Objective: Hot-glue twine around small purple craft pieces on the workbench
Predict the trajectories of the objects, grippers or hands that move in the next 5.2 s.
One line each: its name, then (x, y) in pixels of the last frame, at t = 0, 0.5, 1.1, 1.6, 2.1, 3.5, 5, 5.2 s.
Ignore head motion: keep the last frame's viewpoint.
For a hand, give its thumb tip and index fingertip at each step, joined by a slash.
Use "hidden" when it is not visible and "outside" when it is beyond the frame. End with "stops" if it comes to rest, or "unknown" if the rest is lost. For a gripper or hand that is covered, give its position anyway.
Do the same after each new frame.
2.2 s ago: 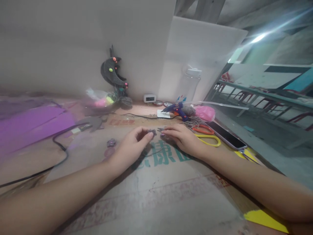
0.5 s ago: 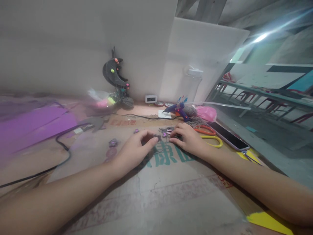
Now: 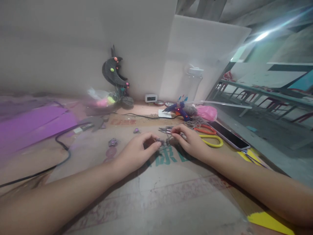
left hand: (160, 142)/(161, 144) (157, 136)/(156, 137) (159, 139)/(159, 140) (160, 142)/(161, 143) (161, 143)/(161, 145) (161, 145)/(162, 147) (165, 148)/(166, 148) (163, 147)/(164, 150)
right hand: (174, 134)/(172, 134) (169, 140)/(165, 137) (174, 132)/(171, 134) (174, 139)/(170, 139) (175, 139)/(170, 142) (171, 144)/(167, 144) (169, 148)/(164, 145) (169, 147)/(164, 145)

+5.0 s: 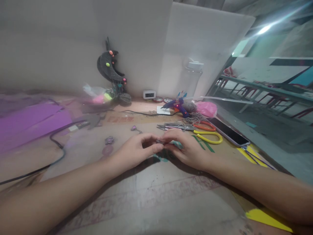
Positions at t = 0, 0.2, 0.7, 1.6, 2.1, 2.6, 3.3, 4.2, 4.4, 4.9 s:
left hand: (163, 146)/(164, 145) (161, 145)/(162, 148) (161, 145)/(162, 149) (161, 145)/(162, 149) (161, 144)/(161, 150) (161, 144)/(163, 149) (161, 148)/(159, 150) (160, 144)/(160, 145) stops
right hand: (166, 145)/(161, 142) (167, 145)/(161, 142) (169, 142)/(165, 145) (169, 143)/(163, 148) (169, 144)/(163, 148) (167, 145)/(163, 146) (162, 147)/(164, 146) (172, 143)/(170, 144) (173, 149)/(169, 150) (172, 154)/(168, 151)

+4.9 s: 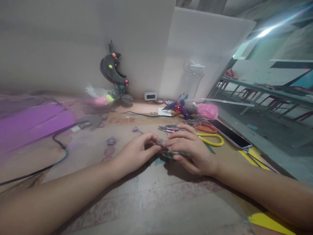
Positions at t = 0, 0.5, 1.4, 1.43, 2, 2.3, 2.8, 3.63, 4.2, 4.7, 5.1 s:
twine sprig with purple buds: (164, 147) (164, 144) (164, 139) (165, 138) (165, 134) (163, 131) (160, 132) (139, 137) stops
left hand: (161, 146)/(161, 147) (161, 145)/(161, 146) (160, 143)/(162, 138) (159, 143)/(162, 137) (160, 144)/(163, 138) (159, 144)/(162, 138) (148, 143)/(156, 138) (169, 172)/(172, 171) (164, 168)/(171, 165) (159, 163)/(164, 164) (156, 148)/(165, 143)
right hand: (174, 156)/(170, 153) (169, 150)/(167, 135) (171, 135)/(165, 135) (172, 134)/(166, 134) (172, 125)/(177, 125) (167, 119)/(166, 121) (164, 122)/(165, 125) (132, 130)/(134, 132) (145, 118)/(144, 118) (170, 136)/(166, 135) (168, 139)/(165, 139)

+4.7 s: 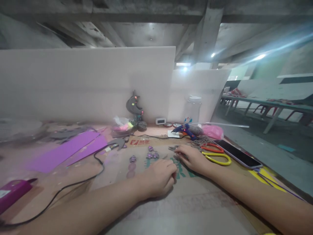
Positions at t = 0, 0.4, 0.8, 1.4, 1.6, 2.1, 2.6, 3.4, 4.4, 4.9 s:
twine sprig with purple buds: (153, 155) (153, 155) (153, 155) (153, 155) (153, 155) (153, 155) (155, 154) (166, 166) (172, 165) (172, 164)
small purple bud on a stem: (151, 149) (151, 149) (151, 149) (151, 149) (151, 149) (149, 147) (155, 142) (166, 149) hidden hidden
left hand: (171, 178)/(175, 179) (167, 164)/(175, 160) (147, 143)/(151, 141) (149, 147)/(153, 146) (149, 147)/(153, 146) (148, 144)/(153, 142) (153, 142)/(158, 140) (163, 147)/(165, 142) (170, 161)/(170, 156) (170, 160)/(170, 155)
right hand: (178, 155)/(175, 154) (178, 157)/(175, 158) (178, 157)/(174, 159) (178, 158)/(175, 159) (178, 158)/(175, 159) (177, 157)/(174, 159) (181, 150)/(179, 152) (171, 165)/(168, 167) (175, 161)/(175, 161) (174, 162)/(175, 162)

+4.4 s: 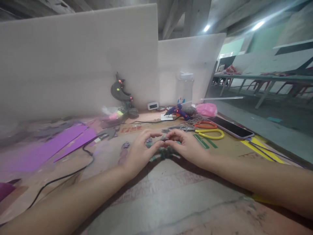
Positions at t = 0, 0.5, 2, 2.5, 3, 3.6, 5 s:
left hand: (161, 141)/(161, 137) (161, 140)/(161, 136) (154, 134)/(153, 138) (155, 138)/(154, 138) (155, 133)/(153, 142) (160, 137)/(161, 142) (160, 139)/(162, 142)
right hand: (166, 141)/(167, 141) (165, 142)/(166, 142) (165, 141)/(166, 141) (165, 142)/(165, 141) (165, 142)/(166, 142) (165, 141)/(166, 140) (174, 135)/(172, 132)

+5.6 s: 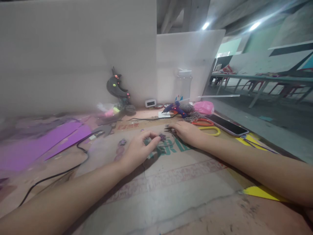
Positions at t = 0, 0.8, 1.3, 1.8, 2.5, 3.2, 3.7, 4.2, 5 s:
small metal thread snips: (171, 130) (169, 131) (166, 136) (166, 136) (167, 134) (166, 136) (166, 136) (170, 127) (168, 131)
right hand: (175, 129)/(169, 126) (171, 134)/(163, 127) (170, 136)/(163, 132) (169, 137)/(163, 132) (169, 136)/(164, 130) (169, 137)/(163, 132) (169, 137)/(163, 133) (171, 131)/(165, 123) (170, 131)/(167, 127)

